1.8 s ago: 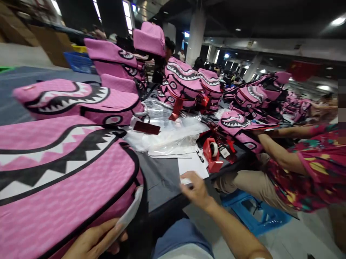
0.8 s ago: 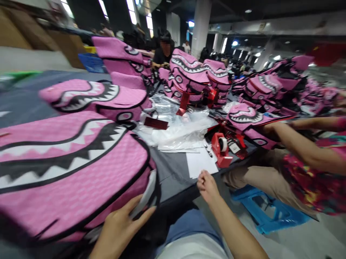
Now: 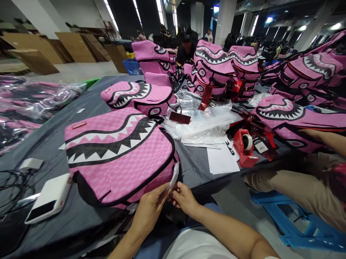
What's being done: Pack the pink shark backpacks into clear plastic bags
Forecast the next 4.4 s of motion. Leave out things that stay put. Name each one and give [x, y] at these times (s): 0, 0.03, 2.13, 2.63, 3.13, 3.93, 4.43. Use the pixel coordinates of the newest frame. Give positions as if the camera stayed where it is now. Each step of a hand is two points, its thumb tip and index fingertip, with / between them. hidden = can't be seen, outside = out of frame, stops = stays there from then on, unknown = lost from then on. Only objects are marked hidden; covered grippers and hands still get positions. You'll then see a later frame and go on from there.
pink shark backpack: [120, 158] [120, 158] hidden [92, 174] stops
white tissue paper sheet: [222, 158] [222, 158] [222, 158] [222, 157] [211, 167] [184, 205] [178, 193]
right hand: [167, 191]/[171, 192] [166, 190]/[170, 191] [119, 195]/[115, 192] [217, 159]/[221, 162] [205, 168]/[210, 170] [182, 188]/[189, 194] [164, 182]/[172, 187]

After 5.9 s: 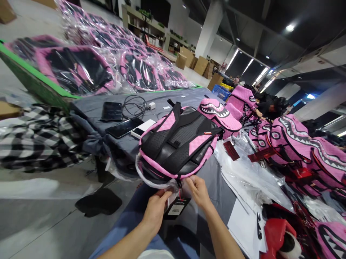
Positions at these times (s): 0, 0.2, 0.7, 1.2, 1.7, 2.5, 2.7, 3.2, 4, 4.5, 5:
white tissue paper sheet: [181, 190] [180, 191] [178, 190] [170, 190] [172, 189] [172, 194] [173, 201] [179, 193] hidden hidden hidden
right hand: [185, 178]/[183, 186] [186, 180]/[182, 179] [190, 178]/[187, 180] [174, 186]/[171, 189] [176, 195]/[170, 193] [171, 189]/[172, 190] [177, 184]/[174, 188] [180, 183]/[177, 187] [282, 256]/outside outside [232, 221]/[227, 231]

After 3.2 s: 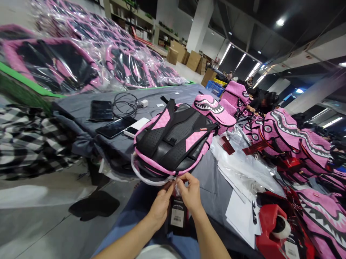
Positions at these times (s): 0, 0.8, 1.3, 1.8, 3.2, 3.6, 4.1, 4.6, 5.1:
pink shark backpack: [174, 141] [174, 141] [174, 141] [174, 141] [174, 141] [174, 141] [170, 157] [179, 169] [173, 165]
white tissue paper sheet: [178, 189] hidden hidden hidden [179, 197] [178, 198] [183, 217] hidden hidden
right hand: [179, 179]/[176, 183] [275, 238]/[270, 241] [288, 249]/[285, 258] [230, 211]/[226, 220] [179, 185]/[176, 186] [177, 176]/[178, 192] [186, 205]/[187, 206] [216, 210]/[213, 200] [178, 147]/[175, 143]

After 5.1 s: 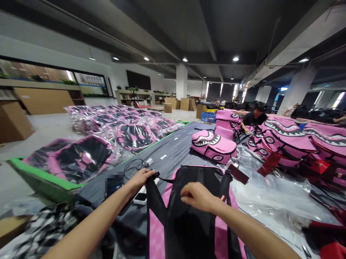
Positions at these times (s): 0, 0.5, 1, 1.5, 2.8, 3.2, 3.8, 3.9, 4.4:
pink shark backpack: [192, 216] [194, 209] [197, 209] [196, 204] [198, 189] [200, 185] [199, 184] [199, 184] [200, 198]
left hand: [160, 171]/[152, 175] [162, 171]/[159, 175] [163, 168]/[161, 175] [167, 164]/[165, 165] [229, 179]/[229, 183] [229, 187]/[229, 182] [228, 184]/[228, 168] [229, 188]/[236, 180] [220, 178]/[226, 178]
right hand: [183, 201]/[179, 198] [165, 168]/[163, 172] [162, 183]/[164, 187] [169, 172]/[165, 166] [220, 181]/[221, 176] [230, 191]/[232, 188] [223, 190]/[225, 181] [227, 186]/[229, 179] [227, 180]/[233, 176]

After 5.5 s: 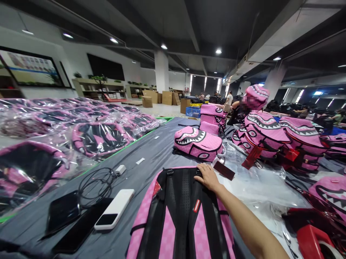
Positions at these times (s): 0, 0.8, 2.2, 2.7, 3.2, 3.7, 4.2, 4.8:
pink shark backpack: [181, 216] [184, 235] [185, 211] [181, 201] [185, 197] [181, 206] [184, 211] [182, 207]
left hand: [163, 229]/[171, 215] [173, 195]/[173, 184] [195, 195]/[190, 178] [193, 192]/[192, 179] unknown
right hand: [195, 176]/[196, 166] [201, 193]/[198, 182] [204, 173]/[201, 168] [170, 174]/[169, 170] [174, 201]/[173, 191] [186, 205]/[184, 195] [179, 250]/[176, 246] outside

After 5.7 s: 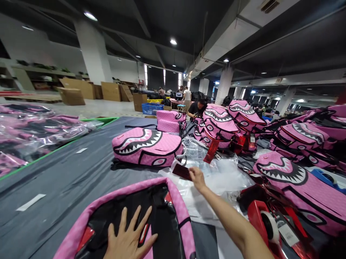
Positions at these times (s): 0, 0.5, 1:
pink shark backpack: [132, 234] [133, 229] [134, 225]
clear plastic bag: [216, 183] [207, 179] [196, 146]
right hand: [190, 174]/[186, 172] [191, 162]/[192, 163] [210, 98]/[211, 99]

